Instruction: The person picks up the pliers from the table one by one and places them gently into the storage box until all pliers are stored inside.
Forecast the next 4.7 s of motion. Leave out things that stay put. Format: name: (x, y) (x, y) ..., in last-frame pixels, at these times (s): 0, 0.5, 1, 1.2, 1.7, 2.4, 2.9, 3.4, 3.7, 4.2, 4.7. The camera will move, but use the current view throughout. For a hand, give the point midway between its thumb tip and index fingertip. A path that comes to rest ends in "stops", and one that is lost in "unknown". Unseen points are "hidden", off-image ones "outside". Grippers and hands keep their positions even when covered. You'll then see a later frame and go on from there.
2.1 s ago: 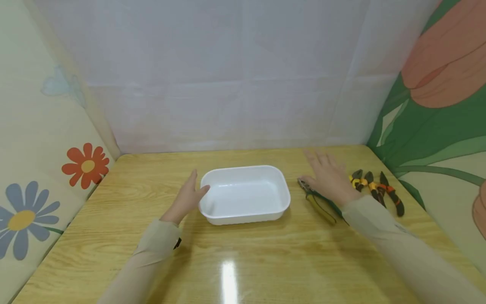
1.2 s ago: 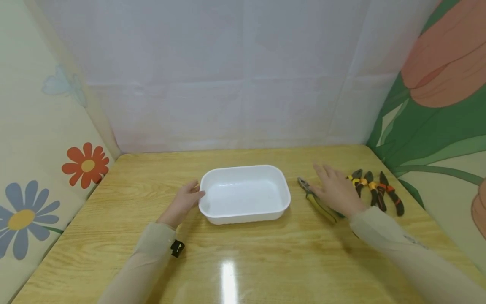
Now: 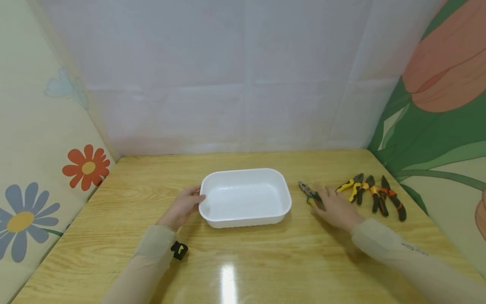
green and yellow pliers: (314, 198) (314, 198) (313, 199) (312, 198) (314, 194) (315, 188) (308, 184) (298, 182) (290, 182) (281, 183) (272, 184)
right hand: (319, 197) (318, 203) (318, 203) (318, 202) (321, 197) (319, 189) (312, 185) (302, 183) (295, 184) (286, 185) (276, 186)

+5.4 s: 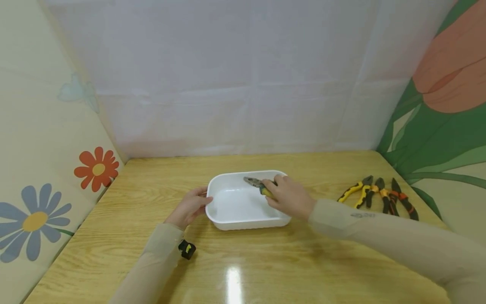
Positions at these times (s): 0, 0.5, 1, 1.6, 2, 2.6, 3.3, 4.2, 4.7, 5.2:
green and yellow pliers: (264, 189) (255, 192) (246, 194) (241, 201) (241, 204) (235, 206) (237, 207) (242, 207) stops
right hand: (268, 192) (259, 194) (250, 196) (245, 203) (245, 206) (240, 207) (241, 210) (267, 194) (283, 193) (292, 193)

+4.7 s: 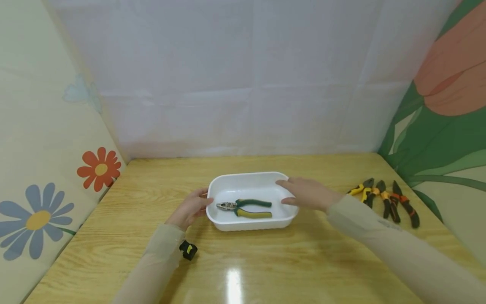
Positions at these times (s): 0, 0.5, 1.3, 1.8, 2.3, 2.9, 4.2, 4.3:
right hand: (283, 194) (292, 194) (305, 193) (315, 191) (329, 188) (342, 189) (350, 198) (349, 199)

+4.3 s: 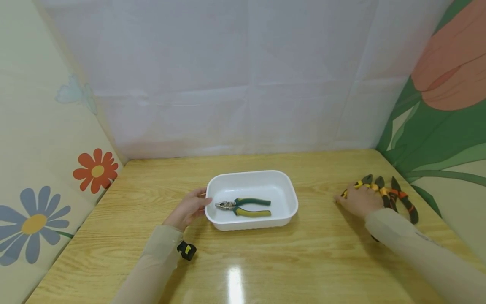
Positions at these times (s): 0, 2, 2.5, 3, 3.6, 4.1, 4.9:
yellow and black pliers: (358, 186) hidden (349, 184) (345, 185) (341, 185) (338, 183) (331, 180)

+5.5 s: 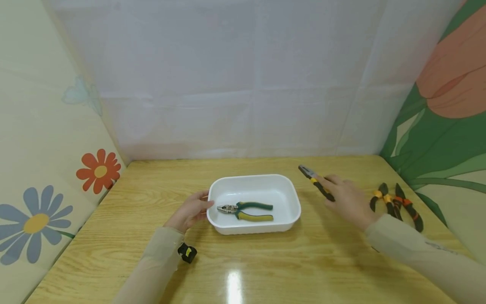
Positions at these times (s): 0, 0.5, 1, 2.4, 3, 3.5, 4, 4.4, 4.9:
yellow and black pliers: (320, 186) (308, 188) (296, 189) (267, 190) (255, 191) (250, 191) (248, 195) stops
right hand: (325, 189) (314, 191) (301, 192) (274, 191) (261, 193) (255, 194) (251, 198) (252, 201) (254, 202)

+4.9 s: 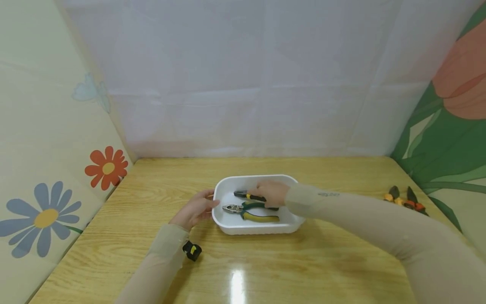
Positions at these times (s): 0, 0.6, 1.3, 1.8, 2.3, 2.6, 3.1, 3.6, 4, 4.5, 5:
right hand: (260, 202) (266, 201) (283, 198) (298, 197) (312, 195) (317, 195) (330, 197) (338, 199) (348, 201) (357, 203) (369, 206)

